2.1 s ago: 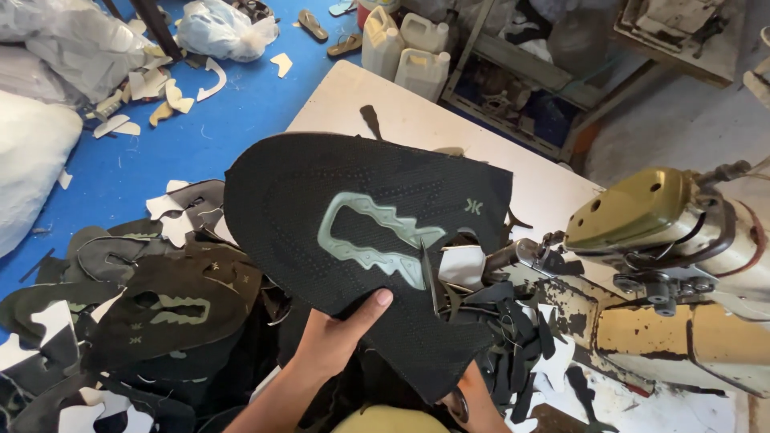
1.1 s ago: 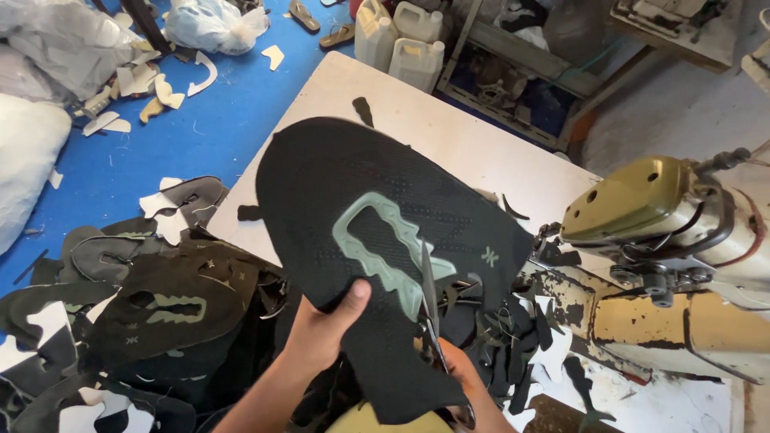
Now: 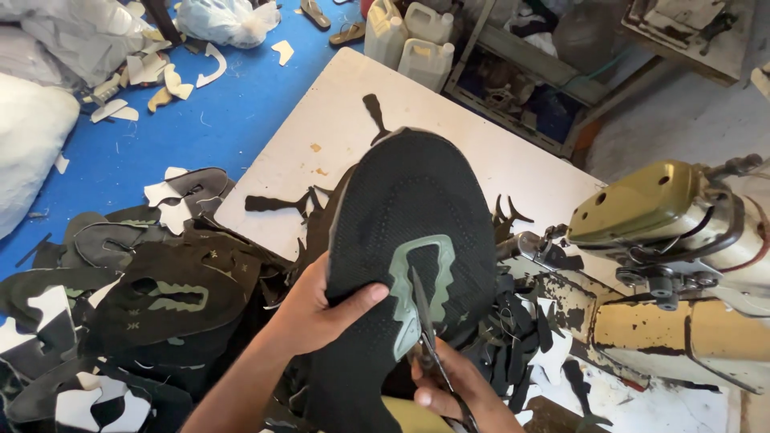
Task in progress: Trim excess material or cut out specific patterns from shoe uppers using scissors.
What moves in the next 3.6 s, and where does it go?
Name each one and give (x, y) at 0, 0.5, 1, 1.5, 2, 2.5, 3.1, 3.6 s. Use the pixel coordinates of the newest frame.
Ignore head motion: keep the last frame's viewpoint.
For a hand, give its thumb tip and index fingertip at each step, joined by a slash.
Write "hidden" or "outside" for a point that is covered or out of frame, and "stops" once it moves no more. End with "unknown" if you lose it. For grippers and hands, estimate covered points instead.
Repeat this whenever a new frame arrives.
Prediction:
metal scissors: (428, 340) (434, 338) (442, 332) (436, 344) (433, 339) (448, 331) (439, 332) (447, 320)
black shoe upper with green trim: (411, 265) (421, 276) (415, 265) (419, 290) (415, 285) (422, 277) (415, 283) (426, 284)
left hand: (380, 292)/(381, 256) (394, 303)/(397, 271) (391, 297)/(388, 268) (395, 304)/(396, 282) (392, 300)/(397, 260) (410, 310)/(410, 279) (393, 291)/(389, 261) (412, 298)/(407, 278)
right hand: (417, 385)/(406, 351) (422, 387)/(413, 355) (425, 377)/(416, 360) (432, 394)/(411, 355) (424, 384)/(409, 358) (433, 383)/(416, 322) (433, 378)/(419, 350) (438, 373)/(422, 308)

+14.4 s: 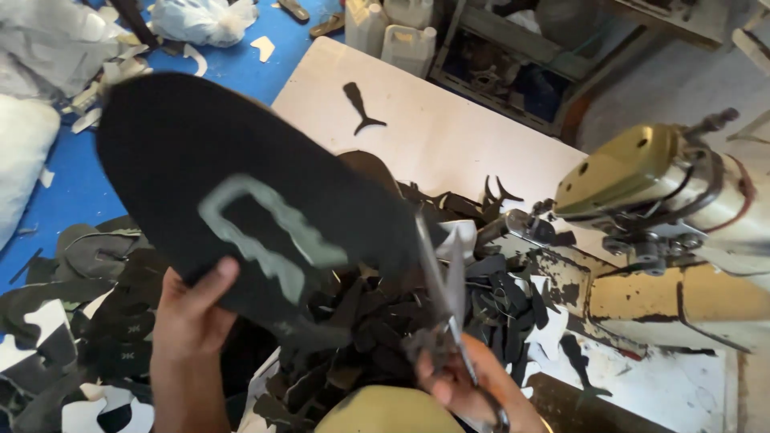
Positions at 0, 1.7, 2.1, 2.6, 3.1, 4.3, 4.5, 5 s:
metal scissors: (452, 325) hidden (430, 304) (406, 314) (409, 318) stops
black shoe upper with green trim: (247, 216) (334, 220) (363, 235) (358, 229) (375, 243) (383, 255) (378, 258) (388, 279)
left hand: (228, 263)/(234, 232) (357, 282)/(356, 264) (374, 299)/(377, 292) (328, 264)/(325, 235) (345, 280)/(347, 255) (356, 289)/(353, 261) (343, 279)/(347, 250) (362, 291)/(361, 250)

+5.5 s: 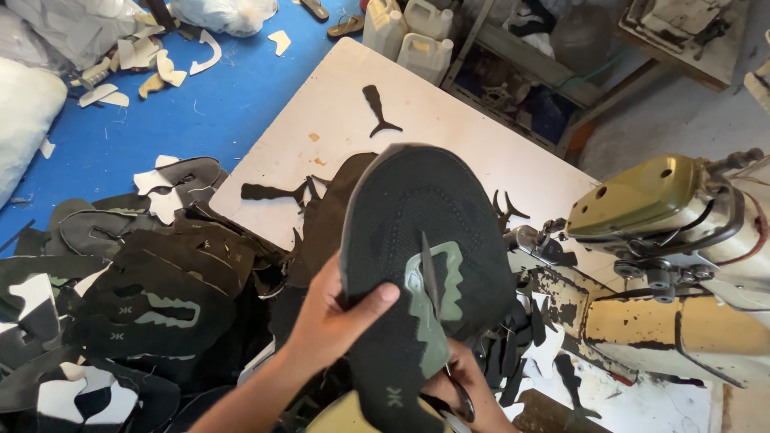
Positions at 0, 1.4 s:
black shoe upper with green trim: (421, 271) (438, 282)
left hand: (389, 291)/(389, 259) (402, 302)/(399, 235)
right hand: (426, 375)/(406, 332) (461, 348)/(448, 315)

